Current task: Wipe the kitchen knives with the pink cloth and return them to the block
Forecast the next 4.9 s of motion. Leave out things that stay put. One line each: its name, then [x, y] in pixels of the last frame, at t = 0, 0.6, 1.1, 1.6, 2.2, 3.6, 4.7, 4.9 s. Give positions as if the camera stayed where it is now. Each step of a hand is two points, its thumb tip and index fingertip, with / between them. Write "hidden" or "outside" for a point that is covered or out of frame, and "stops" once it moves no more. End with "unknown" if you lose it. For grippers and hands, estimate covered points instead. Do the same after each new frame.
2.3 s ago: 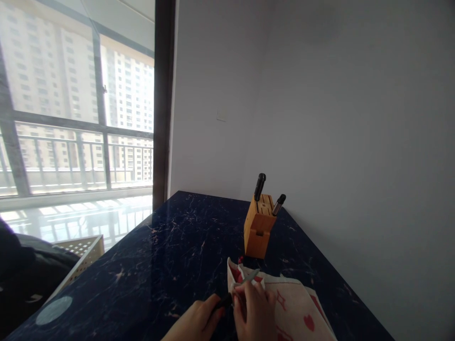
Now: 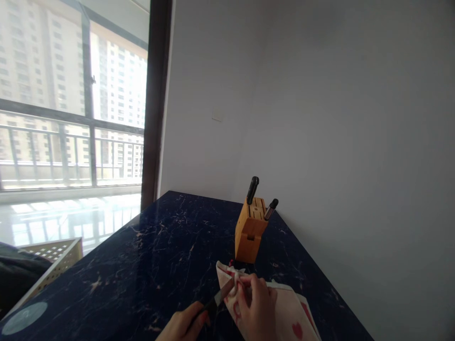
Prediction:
small black-handled paring knife: [219, 297] [207, 276] [217, 283] [220, 288] [210, 282] [219, 292] [221, 296] [222, 291]
pink patterned cloth: [279, 308] [277, 317] [271, 316] [271, 319] [268, 324] [278, 335] stops
left hand: [210, 310]/[211, 325] [199, 287]/[207, 295] [212, 312]/[221, 300] [216, 332]/[229, 305] [205, 299]/[215, 292] [214, 317]/[223, 299] outside/[229, 305] outside/[226, 300]
right hand: [240, 284]/[240, 285] [229, 304]/[224, 299] [222, 316]/[214, 316] [221, 325]/[215, 323] [208, 340]/[207, 339] [228, 307]/[222, 302] [226, 316]/[218, 305] [225, 319]/[216, 305]

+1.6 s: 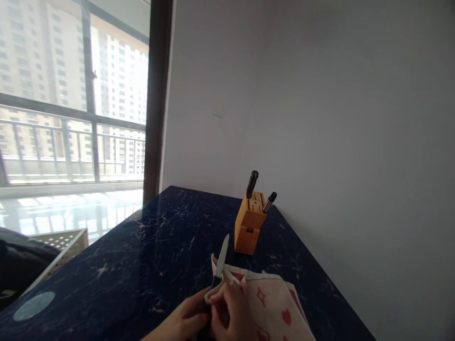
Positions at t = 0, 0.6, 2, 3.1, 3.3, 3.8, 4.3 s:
small black-handled paring knife: [218, 274] [209, 269] [217, 278] [219, 281] [220, 277] stops
pink patterned cloth: [266, 302] [263, 307] [272, 316] stops
left hand: [214, 312]/[227, 289] [205, 283]/[214, 278] [213, 299]/[221, 285] outside/[227, 290] outside/[224, 286] outside/[223, 286] outside/[224, 289]
right hand: [219, 307]/[213, 304] [207, 320]/[205, 319] [225, 291]/[220, 286] [224, 299]/[217, 289] [223, 302]/[215, 289] stops

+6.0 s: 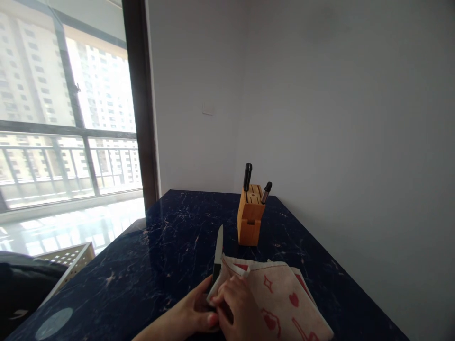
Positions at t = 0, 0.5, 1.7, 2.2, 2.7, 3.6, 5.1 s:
small black-handled paring knife: [218, 265] [204, 260] [212, 269] [222, 272] [210, 267] [226, 272] [227, 275]
pink patterned cloth: [275, 296] [274, 297] [271, 299] [274, 300] [267, 301] [280, 302] [278, 301]
left hand: [211, 314]/[222, 274] [213, 276]/[213, 270] [211, 276]/[231, 286] [208, 280]/[225, 276] [207, 277]/[219, 269] [211, 275]/[232, 281] [225, 315]/[232, 310]
right hand: [226, 307]/[216, 306] [224, 307]/[215, 307] [213, 322]/[213, 323] [227, 297]/[218, 298] [208, 317]/[205, 328] [227, 291]/[221, 293] [234, 281]/[229, 283]

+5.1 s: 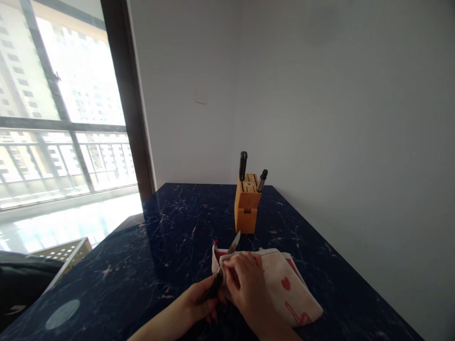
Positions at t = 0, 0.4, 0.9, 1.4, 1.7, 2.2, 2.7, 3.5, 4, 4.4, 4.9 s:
small black-handled paring knife: [225, 262] [216, 263] [202, 250] [247, 201] [285, 185] [270, 174] [257, 180] stops
large knife with steel and black handle: [262, 182] [262, 182] [262, 182] [262, 182] [262, 182] [262, 182] [262, 182] [292, 147] [208, 246] [184, 252] [207, 246]
pink patterned cloth: [274, 284] [272, 282] [263, 302] [263, 302] [263, 302] [263, 302] [263, 302] [263, 302] [263, 302] [263, 302] [266, 278]
left hand: [222, 299]/[229, 294] [218, 289]/[225, 281] [203, 264]/[211, 250] [211, 274]/[224, 267] [218, 285]/[225, 282] [219, 296]/[227, 292] [219, 296]/[225, 293] [222, 299]/[226, 295] [210, 275]/[230, 269] [196, 256]/[205, 257] [199, 259]/[203, 273]
right hand: [231, 267]/[226, 269] [246, 252]/[243, 253] [207, 298]/[217, 254] [254, 232]/[255, 211] [294, 169]/[296, 174] [273, 158]/[276, 162] [259, 154]/[265, 158] [310, 130]/[310, 129] [234, 264]/[235, 264] [226, 276]/[224, 263] [256, 250]/[257, 252]

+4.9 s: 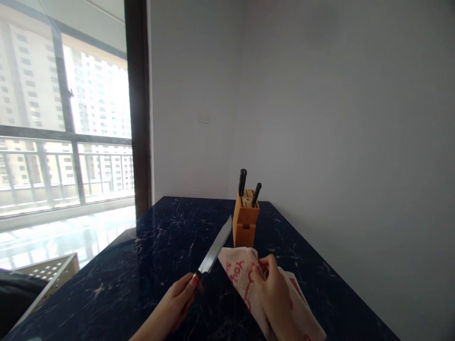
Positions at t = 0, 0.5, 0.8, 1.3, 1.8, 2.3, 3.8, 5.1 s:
large knife with steel and black handle: [208, 261] [227, 279] [227, 280] [225, 283] [226, 279] [225, 283] [226, 290] [226, 294]
pink patterned cloth: [267, 290] [272, 302] [273, 303] [278, 304] [278, 306] [282, 307] [300, 302] [297, 303]
left hand: [200, 275]/[202, 291] [213, 298]/[213, 316] [212, 296]/[212, 315] [213, 294]/[212, 315] [212, 292]/[213, 312] [214, 296]/[212, 316] [215, 298]/[213, 318] [215, 301]/[213, 321]
right hand: [255, 267]/[257, 269] [224, 295]/[221, 295] [228, 298]/[223, 298] [232, 290]/[227, 290] [234, 296]/[227, 292] [232, 287]/[230, 288] [253, 268]/[252, 267] [253, 269]/[252, 270]

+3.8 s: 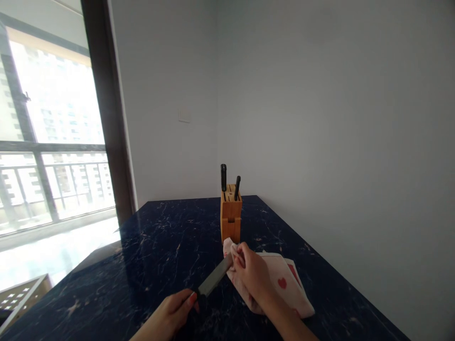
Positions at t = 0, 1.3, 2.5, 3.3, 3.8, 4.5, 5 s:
large knife with steel and black handle: [210, 283] [211, 286] [213, 281] [212, 271] [206, 262] [206, 264] [208, 265]
pink patterned cloth: [273, 279] [275, 282] [264, 291] [260, 291] stops
left hand: [199, 292]/[199, 313] [199, 295]/[199, 315] [201, 308]/[201, 316] [199, 301]/[205, 300] [198, 290]/[205, 284] [199, 292]/[205, 287] [199, 292]/[205, 290]
right hand: [238, 258]/[237, 257] [238, 259]/[237, 260] [211, 297]/[205, 298] [210, 292]/[202, 293] [209, 289]/[201, 282] [214, 288]/[206, 290] [216, 290]/[207, 288]

